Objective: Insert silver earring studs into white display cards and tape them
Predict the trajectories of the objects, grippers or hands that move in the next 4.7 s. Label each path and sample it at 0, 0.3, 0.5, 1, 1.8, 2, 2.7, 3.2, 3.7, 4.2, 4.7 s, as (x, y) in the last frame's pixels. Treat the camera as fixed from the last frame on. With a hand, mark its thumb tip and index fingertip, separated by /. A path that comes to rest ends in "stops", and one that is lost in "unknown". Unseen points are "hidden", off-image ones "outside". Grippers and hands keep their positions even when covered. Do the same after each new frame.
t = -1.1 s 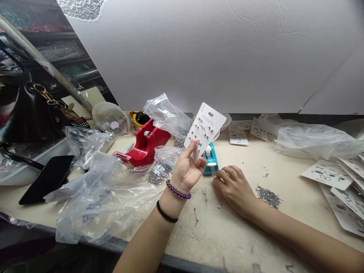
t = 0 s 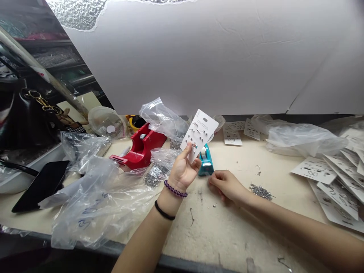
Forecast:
white display card with silver studs: (199, 135) (203, 137) (217, 146) (230, 161) (234, 179) (230, 183) (226, 173) (227, 168) (226, 168) (225, 168) (227, 172)
left hand: (190, 143)/(192, 142) (193, 144)/(194, 143) (209, 149)/(207, 148) (211, 152)/(208, 145) (223, 169)/(224, 155) (219, 168)/(225, 163) (214, 169)/(223, 164) (224, 168)/(225, 167) (225, 169)/(223, 171) (223, 171)/(222, 174) (223, 169)/(216, 161)
right hand: (208, 176)/(212, 183) (222, 171)/(221, 175) (248, 154)/(244, 142) (249, 154)/(248, 142) (242, 172)/(241, 176) (238, 178)/(238, 182) (235, 176)/(235, 181) (231, 176)/(230, 180) (231, 175)/(230, 179) (229, 174)/(234, 182) (233, 171)/(242, 180)

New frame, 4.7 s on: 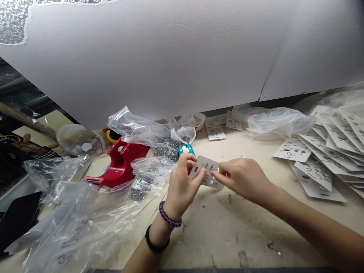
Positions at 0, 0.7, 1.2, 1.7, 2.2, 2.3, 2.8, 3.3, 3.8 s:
white display card with silver studs: (208, 172) (216, 179) (214, 176) (216, 178) (216, 171) (215, 171) (203, 170) stops
left hand: (204, 170)/(196, 163) (211, 177)/(201, 160) (212, 175)/(201, 163) (216, 178)/(208, 165) (206, 167)/(204, 158) (202, 163)/(202, 161) (178, 154)/(177, 166) (177, 153)/(175, 164) (176, 153)/(176, 162)
right hand: (214, 170)/(225, 177) (223, 169)/(220, 171) (218, 177)/(219, 165) (217, 177)/(220, 173) (216, 171)/(222, 170) (216, 171)/(222, 170) (217, 174)/(216, 152) (218, 180)/(214, 153) (220, 178)/(218, 170)

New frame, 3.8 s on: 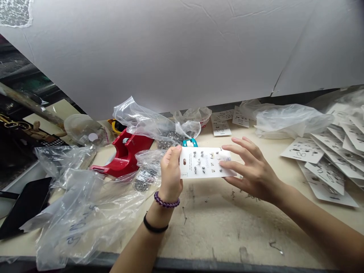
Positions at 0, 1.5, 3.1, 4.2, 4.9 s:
white display card with silver studs: (207, 162) (226, 135) hidden hidden hidden
white display card with silver bow studs: (221, 128) (221, 128) (221, 128) (219, 146) (218, 144)
left hand: (181, 146)/(180, 156) (208, 158)/(207, 156) (192, 149)/(195, 153) (189, 154)/(191, 161) (194, 168)/(188, 160)
right hand: (225, 174)/(223, 166) (227, 161)/(222, 153) (339, 128)/(344, 112) (212, 142)/(210, 140) (193, 156)/(193, 160)

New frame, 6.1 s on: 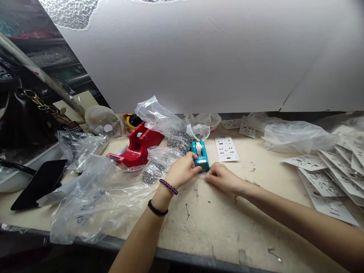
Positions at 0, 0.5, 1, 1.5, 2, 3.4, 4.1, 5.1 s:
white display card with silver bow studs: (226, 149) (226, 149) (231, 154) (222, 169) (232, 167) (219, 169) (218, 170) (214, 170)
left hand: (201, 168)/(197, 160) (201, 167)/(197, 160) (215, 157)/(224, 164) (217, 165)/(220, 154) (215, 176)/(224, 155) (211, 169)/(221, 169) (218, 174)/(218, 167) (215, 170)/(214, 171)
right hand: (204, 175)/(213, 182) (240, 161)/(231, 146) (259, 177)/(255, 182) (249, 184)/(245, 181) (255, 182)/(264, 169) (232, 174)/(231, 178) (227, 174)/(227, 177) (219, 172)/(221, 175)

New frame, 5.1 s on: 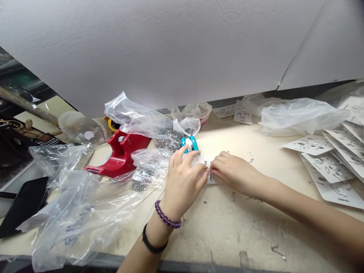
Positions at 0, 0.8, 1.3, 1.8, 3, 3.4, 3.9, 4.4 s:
left hand: (206, 171)/(206, 171) (206, 170)/(204, 174) (205, 170)/(204, 173) (204, 171)/(203, 173) (204, 170)/(203, 174) (202, 170)/(202, 173) (202, 169)/(202, 173) (202, 169)/(201, 163)
right hand: (212, 170)/(215, 173) (216, 171)/(214, 174) (217, 171)/(214, 176) (216, 169)/(223, 165) (216, 170)/(218, 173) (214, 169)/(217, 175) (213, 168)/(217, 172) (211, 171)/(212, 155)

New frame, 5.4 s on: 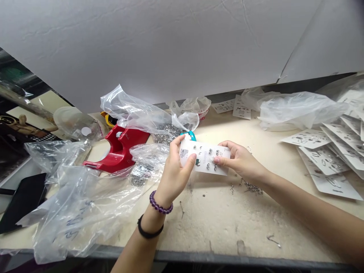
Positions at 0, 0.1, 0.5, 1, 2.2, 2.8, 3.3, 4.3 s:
white display card with silver bow studs: (205, 158) (206, 158) (206, 159) (203, 159) (204, 160) (204, 160) (205, 164) (173, 131)
left hand: (195, 154)/(185, 136) (195, 155)/(185, 136) (196, 156)/(186, 137) (193, 155)/(184, 136) (205, 162)/(202, 162) (202, 161)/(199, 164) (204, 165)/(195, 148) (169, 139)/(169, 137)
right hand: (214, 159)/(216, 151) (214, 160)/(216, 152) (213, 161)/(217, 153) (212, 162)/(212, 154) (212, 160)/(209, 151) (211, 161)/(208, 154) (210, 167)/(209, 157) (189, 157)/(193, 154)

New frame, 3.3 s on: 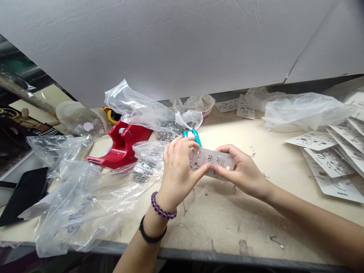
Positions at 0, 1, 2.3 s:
white display card with silver bow studs: (209, 162) (177, 129) (175, 129)
left hand: (208, 164)/(199, 146) (173, 136)/(172, 134) (171, 137)/(170, 135)
right hand: (214, 165)/(213, 155) (192, 155)/(196, 152) (198, 162)/(200, 165)

